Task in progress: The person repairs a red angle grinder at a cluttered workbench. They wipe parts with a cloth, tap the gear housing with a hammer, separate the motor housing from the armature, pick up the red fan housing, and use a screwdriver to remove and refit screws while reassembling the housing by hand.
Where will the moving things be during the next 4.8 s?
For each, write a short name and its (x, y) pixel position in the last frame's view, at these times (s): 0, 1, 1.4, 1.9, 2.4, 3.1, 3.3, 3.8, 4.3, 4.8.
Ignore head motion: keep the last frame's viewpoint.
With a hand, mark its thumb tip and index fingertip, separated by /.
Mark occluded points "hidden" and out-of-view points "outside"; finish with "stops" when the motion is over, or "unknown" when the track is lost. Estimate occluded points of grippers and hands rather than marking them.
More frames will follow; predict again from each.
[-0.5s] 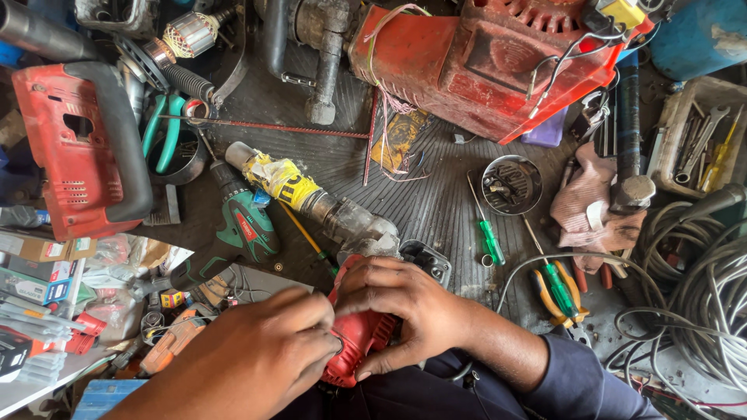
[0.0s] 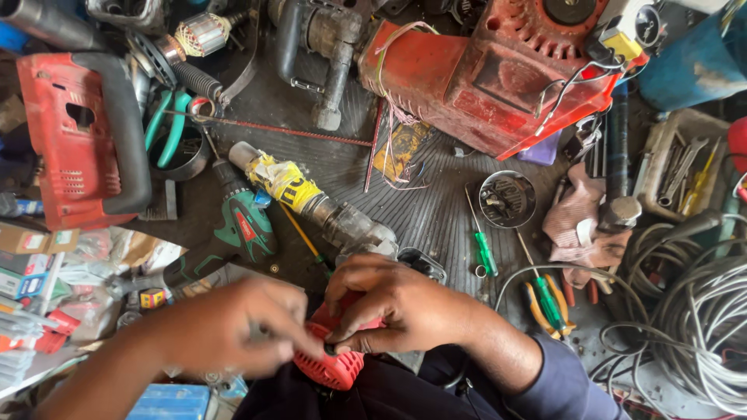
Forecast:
red angle grinder with yellow label: (344, 313) (341, 316) (335, 334) (330, 324) (332, 319) (331, 320) (336, 309) (340, 333) (341, 343) (368, 284)
green-handled screwdriver with yellow shaft: (316, 247) (91, 337) (283, 284) (345, 224) (392, 239) (430, 211) (424, 225) (387, 198) (421, 204) (307, 213)
small black screw cap: (330, 348) (331, 349) (316, 352) (316, 356) (313, 356) (317, 356) (291, 376) (328, 357) (337, 339) (360, 315)
left hand: (281, 360)/(311, 359) (203, 320)/(213, 264) (282, 343)/(211, 236) (332, 259)/(338, 138) (459, 202)/(457, 153) (495, 202)/(506, 151) (480, 154)/(539, 132) (405, 261)/(398, 234) (397, 263)/(421, 254) (267, 233)/(288, 206)
right hand: (351, 356)/(336, 346) (342, 363)/(341, 348) (346, 359)/(339, 336) (349, 355)/(340, 341) (342, 356)/(336, 338) (342, 360)/(333, 338) (369, 342)/(344, 288) (348, 312)/(342, 269) (347, 316)/(352, 275) (437, 366)/(425, 310)

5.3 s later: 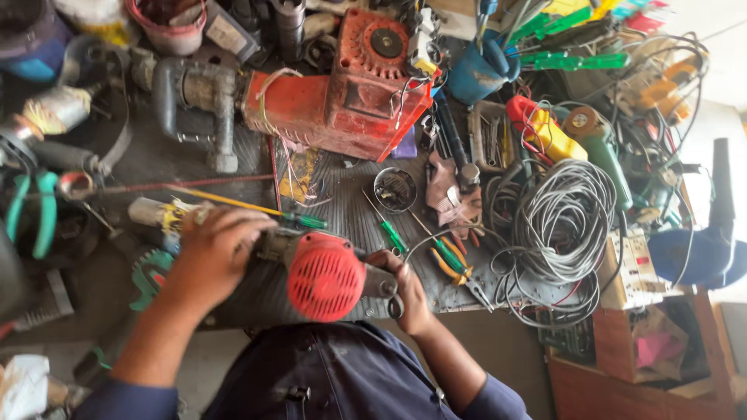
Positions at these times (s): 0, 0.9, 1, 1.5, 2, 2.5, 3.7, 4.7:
red angle grinder with yellow label: (301, 259) (294, 247) (294, 247) (294, 247) (294, 247) (294, 247) (303, 239) (300, 241)
left hand: (252, 240)/(271, 224) (255, 362)/(278, 350) (264, 360)/(282, 348) (328, 344)/(341, 330) (307, 344)/(323, 328) (326, 327)/(356, 310) (326, 284)/(316, 277) (321, 283)/(302, 283)
right hand: (408, 267)/(367, 269) (387, 201)/(381, 188) (390, 197)/(382, 187) (395, 187)/(394, 186) (389, 180)/(388, 170) (362, 345)/(350, 326) (369, 265)/(357, 237) (364, 260)/(355, 238)

